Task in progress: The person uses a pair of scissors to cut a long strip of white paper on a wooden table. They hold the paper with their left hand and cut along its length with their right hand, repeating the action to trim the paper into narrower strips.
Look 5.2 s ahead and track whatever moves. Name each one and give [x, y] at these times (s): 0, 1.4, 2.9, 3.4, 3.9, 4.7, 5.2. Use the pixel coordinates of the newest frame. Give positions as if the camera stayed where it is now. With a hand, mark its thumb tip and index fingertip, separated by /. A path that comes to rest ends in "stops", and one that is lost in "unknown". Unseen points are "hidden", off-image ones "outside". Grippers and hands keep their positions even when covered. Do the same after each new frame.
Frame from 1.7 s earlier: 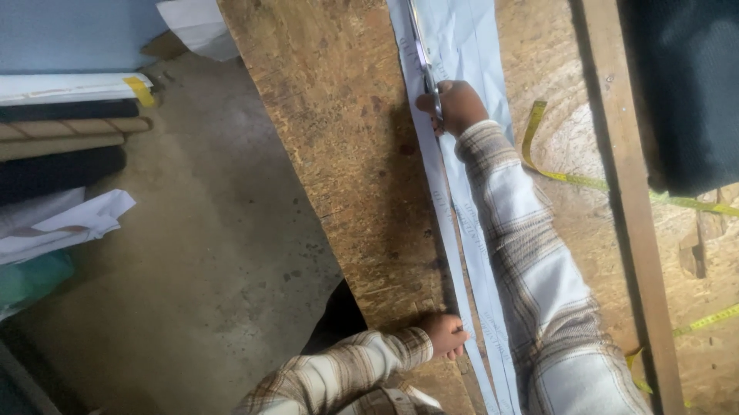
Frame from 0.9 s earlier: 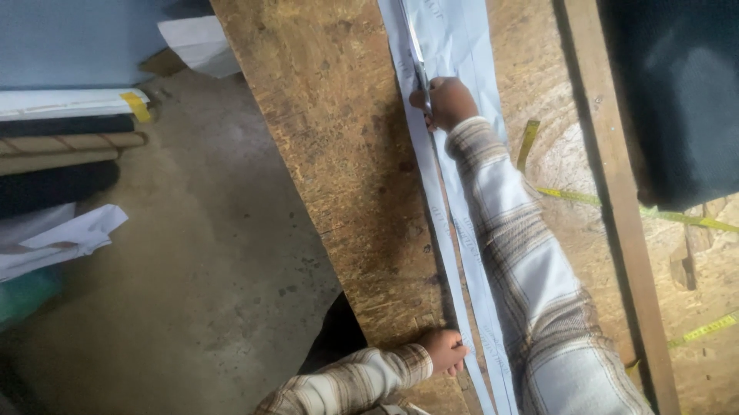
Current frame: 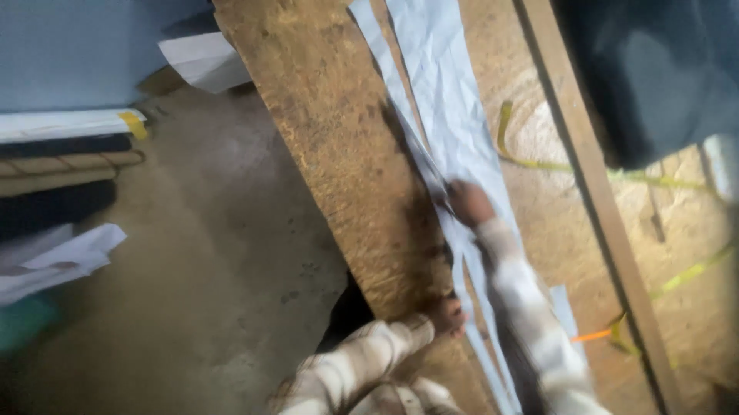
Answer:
large metal scissors: [430, 173] outside hidden outside outside [512, 383] [478, 335]
long white paper sheet: [491, 196] [491, 196] [446, 211] [404, 201] [415, 209] [435, 225] [433, 220]
narrow white paper strip: [458, 282] hidden [657, 238] stops
left hand: [468, 314]/[461, 322] [685, 265]/[681, 259] [428, 101]/[409, 108] [361, 84]/[349, 84] unknown
right hand: [443, 197]/[452, 196] outside unknown

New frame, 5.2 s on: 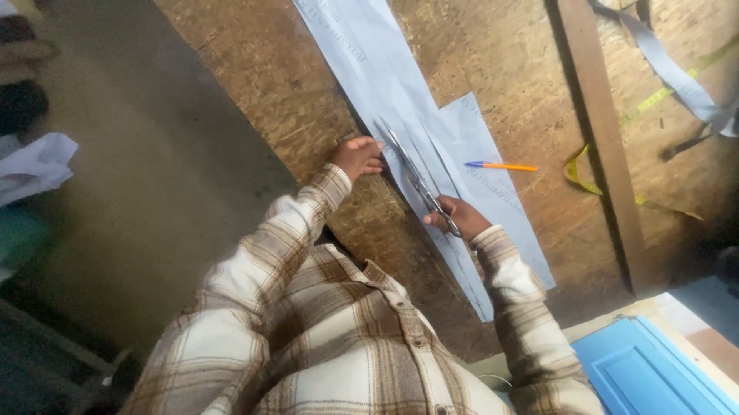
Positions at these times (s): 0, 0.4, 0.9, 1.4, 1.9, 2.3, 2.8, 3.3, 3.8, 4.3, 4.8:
large metal scissors: [419, 184] [412, 176] [408, 173] [400, 154] [396, 149] [390, 132] [381, 111] [381, 107] [377, 99] [365, 79] [364, 76]
long white paper sheet: [375, 63] [373, 63] [372, 60] [373, 57] [378, 59] [390, 63] [392, 63] [399, 62] [404, 66] [403, 69] [404, 47]
narrow white paper strip: [390, 159] [391, 159] [390, 156] [388, 153] [392, 156] [388, 148] [384, 137] [386, 136] [383, 134] [385, 140] [350, 70]
left hand: [382, 146]/[380, 143] [383, 148]/[379, 148] [383, 147]/[381, 151] [384, 147]/[382, 152] [384, 149]/[382, 154] [384, 148]/[383, 150] [381, 147]/[385, 149] [383, 147]/[386, 146] [378, 144]/[383, 140] [381, 145]/[388, 152] [358, 120]/[345, 89]
right hand: [424, 220]/[435, 218] [409, 207]/[424, 205] [411, 208]/[422, 209] [396, 188]/[411, 185] [389, 182]/[407, 184] [385, 168]/[402, 170] [373, 146]/[395, 152] [379, 143]/[395, 147] [374, 139]/[391, 139] [358, 116]/[382, 120] [366, 117]/[385, 124]

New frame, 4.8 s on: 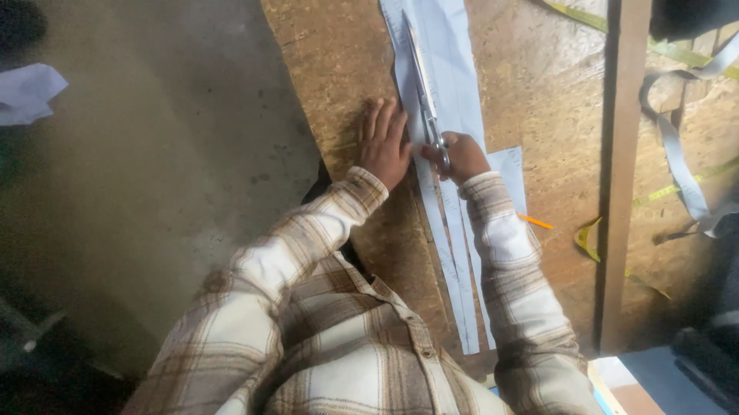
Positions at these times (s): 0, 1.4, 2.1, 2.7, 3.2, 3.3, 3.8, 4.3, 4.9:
large metal scissors: [428, 110] [414, 54] [408, 28] outside outside outside outside outside outside
left hand: [410, 147]/[408, 117] [428, 151]/[430, 125] [424, 149]/[431, 122] stops
right hand: [421, 148]/[434, 157] [405, 98]/[411, 107] [387, 74]/[402, 80] [391, 49]/[404, 58] [391, 28]/[402, 38] [388, 19]/[400, 29] [389, 12]/[398, 22] [386, 11]/[399, 18] outside

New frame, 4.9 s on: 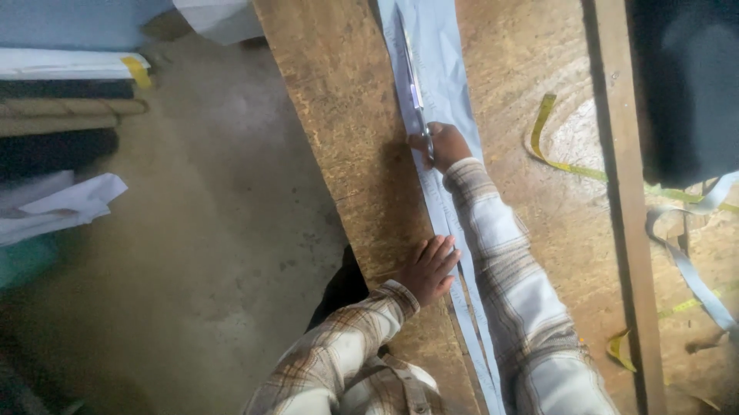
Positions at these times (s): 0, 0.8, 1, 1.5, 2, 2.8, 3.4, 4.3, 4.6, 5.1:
large metal scissors: [417, 99] [410, 73] [408, 56] [404, 48] [399, 27] outside outside outside [413, 38] [488, 333]
narrow white paper strip: [435, 210] [435, 210] [435, 210] [435, 210] [435, 210] [435, 210] [435, 210] [435, 210] [435, 210] [439, 227]
left hand: [454, 273]/[464, 251] [456, 274]/[462, 253] [457, 275]/[461, 253] [454, 278]/[460, 254] [453, 279]/[459, 253] [454, 280]/[459, 253] [455, 282]/[460, 254] [456, 281]/[461, 254] [455, 281]/[460, 261] [445, 263]/[446, 255]
right hand: [412, 135]/[419, 141] [404, 115]/[412, 119] [404, 96]/[411, 102] [399, 93]/[406, 101] [393, 75]/[399, 83] [389, 46]/[397, 58] [396, 41]/[402, 48] [400, 32]/[400, 39] [422, 86]/[414, 83] [467, 358]/[471, 368]

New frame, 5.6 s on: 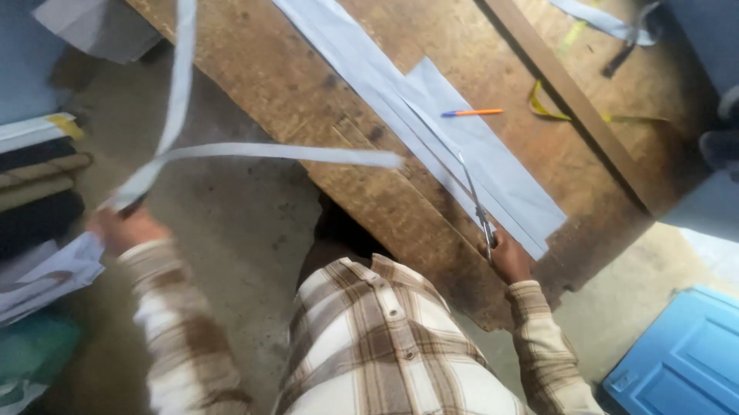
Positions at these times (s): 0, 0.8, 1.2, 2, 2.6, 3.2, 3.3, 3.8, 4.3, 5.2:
large metal scissors: [480, 214] [460, 173] [439, 145] [412, 134] [412, 139] [396, 119] [397, 119] [388, 105] [382, 96] [360, 80]
long white paper sheet: [364, 63] [364, 63] [364, 63] [362, 64] [363, 64] [360, 56] [360, 56] [357, 47] stops
narrow white paper strip: [136, 187] [354, 181] [365, 160] [375, 148] [375, 147] stops
left hand: [118, 199]/[122, 201] [361, 160]/[358, 162] [367, 132]/[365, 134] [382, 120]/[383, 124] [379, 119]/[382, 125] [380, 120]/[381, 127] [380, 120]/[380, 127] [376, 114]/[379, 123] [376, 114]/[379, 122] [373, 123]/[378, 127]
right hand: [475, 243]/[483, 245] [476, 202]/[481, 197] [456, 173]/[463, 169] [416, 160]/[426, 159] [423, 167]/[431, 165] [404, 146]/[414, 145] [404, 146]/[414, 146] [391, 133]/[403, 134] [389, 126]/[399, 128] [365, 106]/[378, 109]

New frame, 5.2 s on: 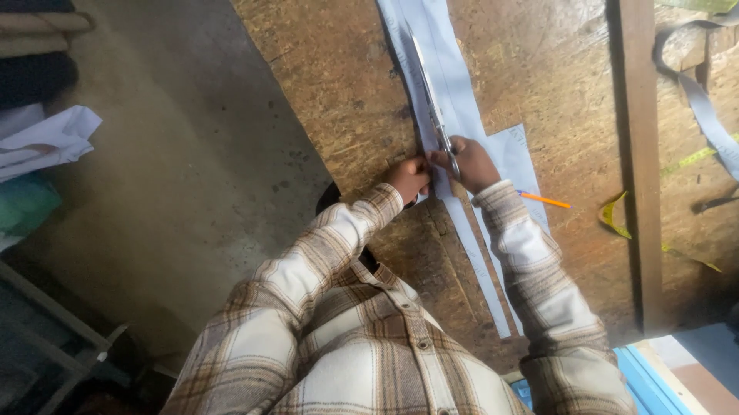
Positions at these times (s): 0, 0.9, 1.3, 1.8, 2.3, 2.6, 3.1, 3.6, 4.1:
large metal scissors: [436, 118] [425, 82] [423, 70] [417, 57] [412, 31] [414, 25] [413, 27] [403, 7] [405, 1]
long white paper sheet: [453, 90] [449, 79] [452, 75] [448, 67] [448, 48] [445, 39] [440, 47] [437, 26] [438, 20]
narrow white paper strip: [420, 197] [419, 196] [420, 198] [420, 199] [420, 201] [388, 171] [330, 117] [327, 115] [328, 109]
left hand: [429, 173]/[433, 179] [430, 173]/[429, 185] [430, 174]/[430, 184] [430, 175]/[429, 185] [429, 177]/[429, 186] [414, 162]/[410, 154] [402, 87]/[404, 70] [426, 86]/[414, 82] [428, 85]/[413, 83]
right hand: [429, 152]/[442, 157] [415, 123]/[431, 129] [412, 115]/[425, 119] [407, 100]/[423, 106] [403, 76]/[415, 82] [407, 74]/[420, 81] [411, 73]/[423, 80] [403, 54]/[403, 53] [408, 53]/[407, 53]

